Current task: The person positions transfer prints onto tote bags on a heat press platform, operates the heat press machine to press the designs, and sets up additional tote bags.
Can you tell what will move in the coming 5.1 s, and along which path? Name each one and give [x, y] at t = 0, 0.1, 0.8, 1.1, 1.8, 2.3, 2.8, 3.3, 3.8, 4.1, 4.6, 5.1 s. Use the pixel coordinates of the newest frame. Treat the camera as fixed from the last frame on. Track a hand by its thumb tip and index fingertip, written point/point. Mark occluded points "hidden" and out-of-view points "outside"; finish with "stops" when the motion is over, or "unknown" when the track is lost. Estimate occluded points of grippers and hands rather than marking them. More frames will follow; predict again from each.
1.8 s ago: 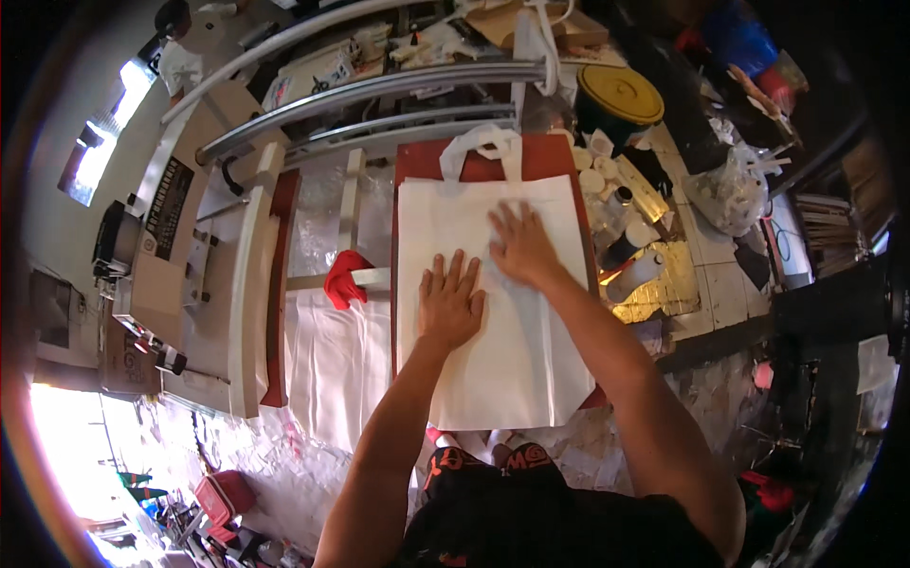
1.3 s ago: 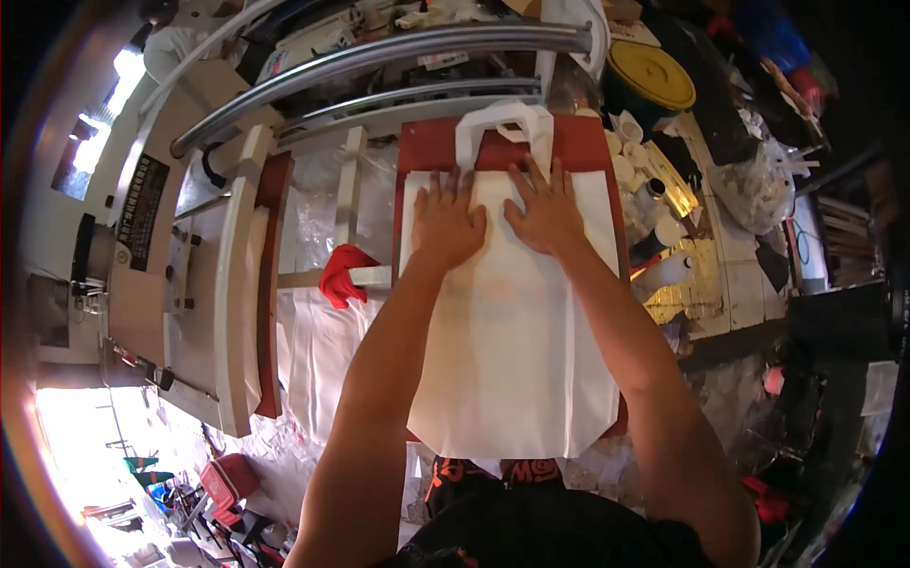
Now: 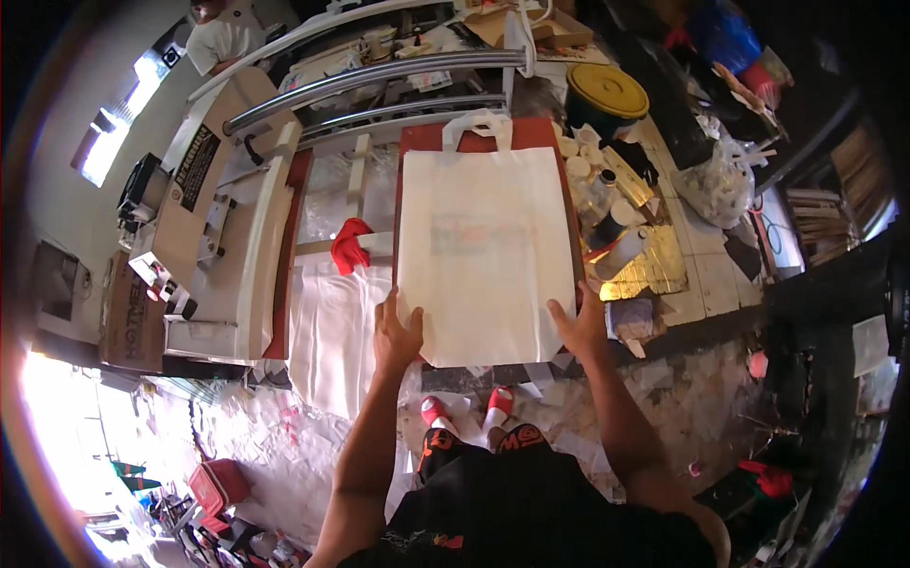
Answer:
printed transfer film: hidden hidden hidden hidden hidden [439, 454] [480, 244] [484, 235] stops
left hand: [416, 311]/[396, 287] [417, 313]/[396, 290] [418, 303]/[401, 286] [375, 334]/[371, 321] [339, 534]/[334, 530] [432, 455]/[433, 432] [435, 235]/[419, 214] [445, 266]/[430, 234] [443, 270]/[435, 246] [441, 268]/[434, 247] [407, 270]/[395, 244] [210, 303]/[197, 299]
right hand: [554, 306]/[581, 283] [550, 308]/[581, 282] [560, 299]/[582, 282] [625, 337]/[629, 339] [485, 345]/[495, 330] [467, 432]/[464, 426] [529, 221]/[542, 204] [522, 276]/[535, 242] [524, 276]/[531, 248] [525, 276]/[529, 249] [538, 269]/[548, 241] [619, 361]/[631, 351]

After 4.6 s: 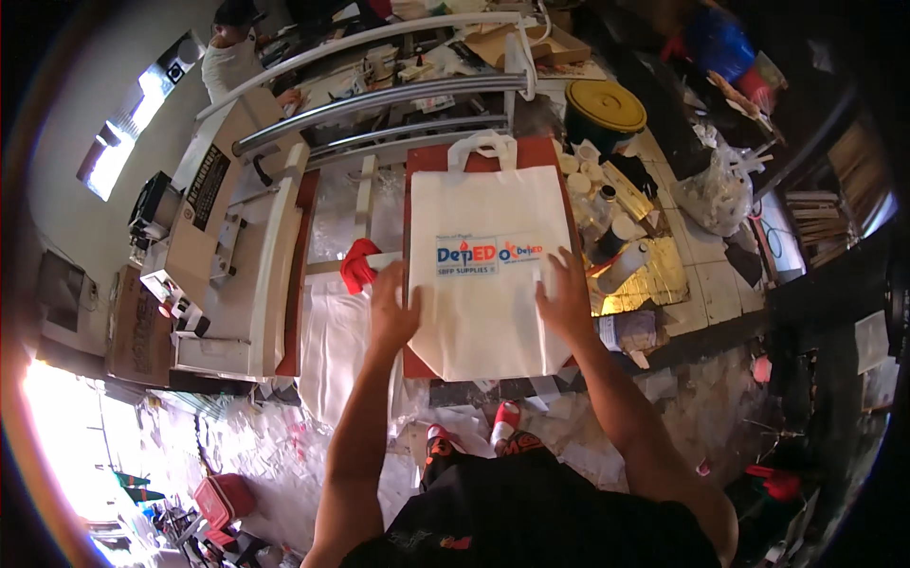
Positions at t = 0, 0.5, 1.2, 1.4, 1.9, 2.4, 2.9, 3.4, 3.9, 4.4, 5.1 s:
sliding heat press head: [216, 258] [223, 252] [305, 249] [351, 243] [444, 233] [492, 239] [474, 233] stops
clear transfer film: hidden hidden [239, 293] [239, 293] [239, 293] [239, 293] [239, 293] [239, 293] [255, 283] [301, 437] hidden
white tote bag: [336, 348] [336, 348] [336, 348] [336, 348] [336, 348] [336, 348] [336, 348] [336, 348] [336, 348] [336, 348] [358, 356]
left hand: [416, 290]/[404, 264] [220, 322]/[206, 317] [303, 328]/[293, 334] [363, 325]/[346, 335] [467, 332]/[457, 321] [346, 439]/[345, 430] [359, 548]/[363, 551] [333, 539]/[337, 538] [292, 517]/[298, 518] [241, 437]/[246, 439] [269, 453]/[270, 452]
right hand: [543, 285]/[551, 257] [624, 371]/[634, 361] [551, 305]/[564, 288] [552, 306]/[564, 290] [577, 304]/[584, 285] [502, 334]/[505, 315] [397, 402]/[393, 396] [277, 290]/[278, 284] [294, 261]/[299, 255] [341, 442]/[348, 434] [412, 373]/[433, 370]

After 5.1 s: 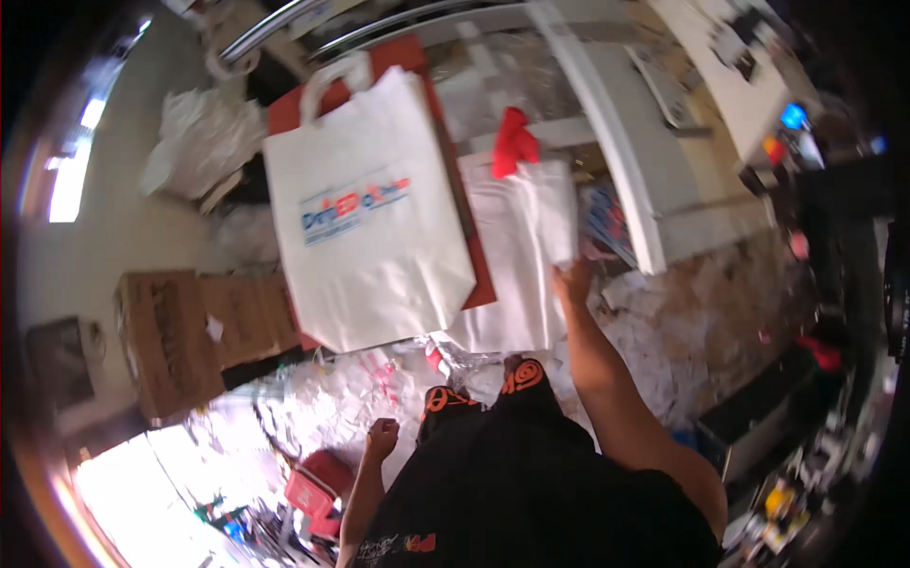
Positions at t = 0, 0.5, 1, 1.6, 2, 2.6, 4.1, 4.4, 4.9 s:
white tote bag: [523, 256] [526, 258] [585, 389] [499, 464] [178, 467] [365, 220] stops
left hand: [395, 423]/[392, 422] [404, 417]/[402, 415] [501, 396]/[521, 391] [393, 479]/[351, 446] unknown
right hand: [555, 264]/[577, 256] [548, 266]/[558, 264] [633, 436]/[643, 416] [620, 474]/[649, 434] unknown

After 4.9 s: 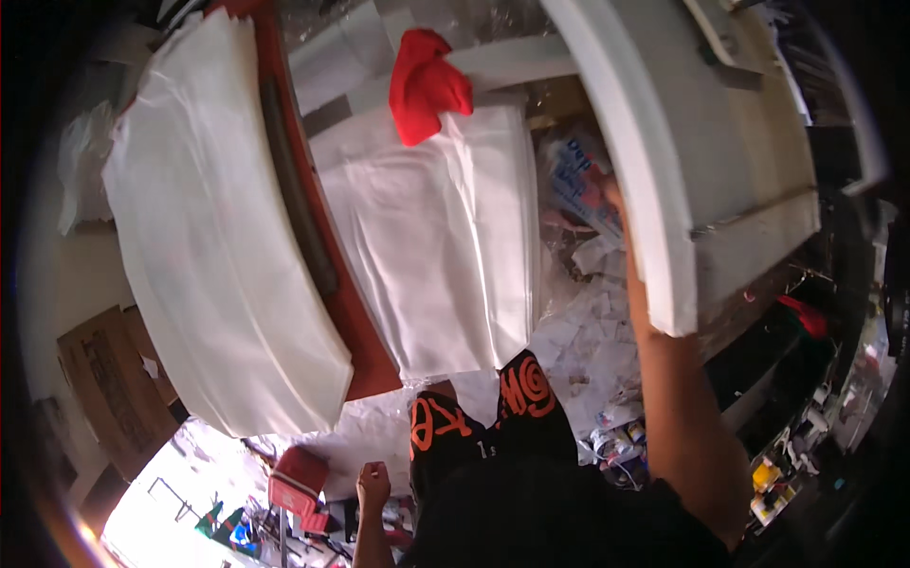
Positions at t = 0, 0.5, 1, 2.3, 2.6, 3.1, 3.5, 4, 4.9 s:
sliding heat press head: [725, 99] [725, 99] [725, 99] [725, 99] [725, 99] [725, 99] outside outside [106, 352]
printed transfer film: [586, 185] [575, 242] [332, 336] [233, 201] [232, 199] [217, 205] [215, 206] [215, 206] hidden
left hand: [382, 465]/[380, 466] [432, 435]/[422, 419] [229, 388]/[238, 384] [185, 322]/[170, 300] [185, 322]/[167, 302] [170, 328]/[151, 308] [206, 424]/[196, 418] [350, 450]/[345, 448] [469, 471]/[474, 466]
right hand: [597, 190]/[603, 187] [588, 259]/[596, 251] [342, 405]/[323, 344] [266, 268]/[245, 210] [264, 267]/[245, 209] [237, 273]/[201, 223] [797, 147]/[836, 140] [736, 155]/[762, 132] [184, 422]/[143, 400]

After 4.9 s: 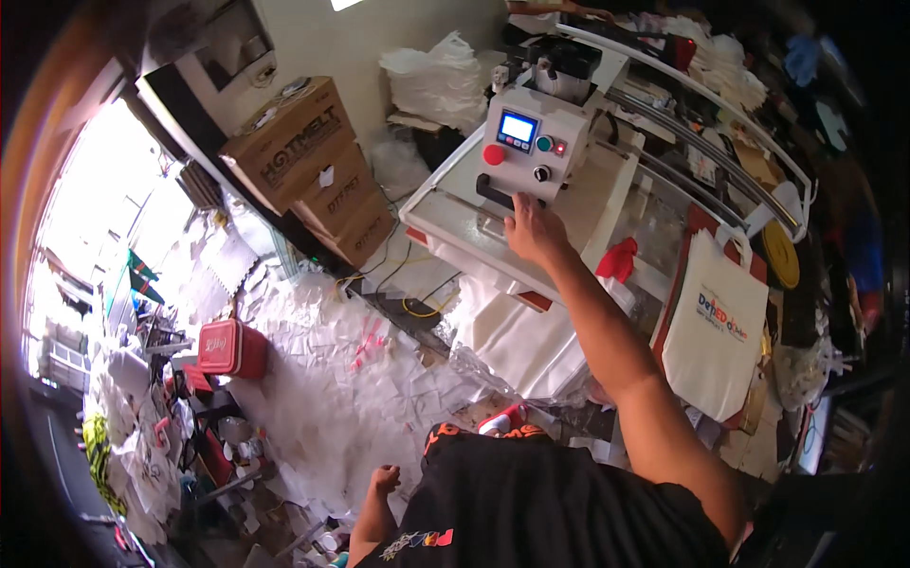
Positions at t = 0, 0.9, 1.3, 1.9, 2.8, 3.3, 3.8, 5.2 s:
sliding heat press head: [519, 177] [526, 180] [548, 165] [524, 160] [511, 171] stops
left hand: [397, 467]/[400, 470] [505, 241]/[485, 218] [512, 205]/[491, 202] [517, 201]/[495, 198] [504, 512]/[499, 516] [477, 519]/[478, 519] outside [492, 499]/[490, 496]
right hand: [508, 219]/[518, 199] [705, 374]/[706, 366] [740, 400]/[740, 398] [729, 366]/[727, 364] [742, 358]/[741, 353] [673, 381]/[669, 379] [657, 435]/[659, 432] [707, 355]/[709, 348]

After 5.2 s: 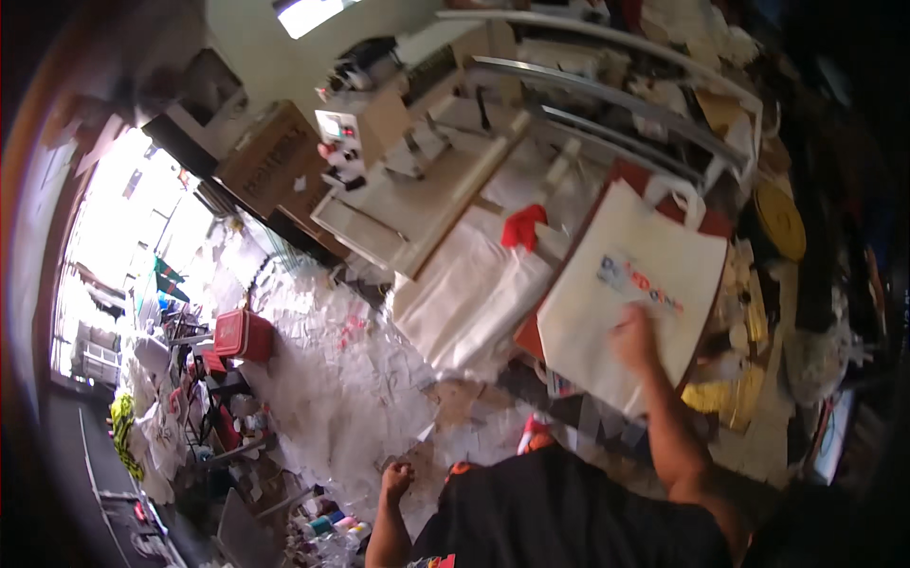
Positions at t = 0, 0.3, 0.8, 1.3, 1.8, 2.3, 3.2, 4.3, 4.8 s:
white tote bag: [466, 295] [466, 295] [465, 304] [479, 319] [464, 312] [451, 344] [504, 350] [413, 400] [418, 423]
left hand: [409, 466]/[411, 465] [403, 484]/[405, 485] [400, 472]/[404, 475] [351, 444]/[356, 445] [360, 412]/[365, 414] [365, 345]/[392, 344] [393, 332]/[393, 343] [310, 380]/[318, 387] [320, 386]/[324, 390]
right hand: [612, 329]/[617, 320] [489, 377]/[491, 374] [479, 333]/[488, 336] [505, 325]/[514, 336] [483, 323]/[488, 322] [496, 338]/[502, 337] [601, 317]/[601, 305] [489, 397]/[498, 394] [505, 427]/[520, 427]

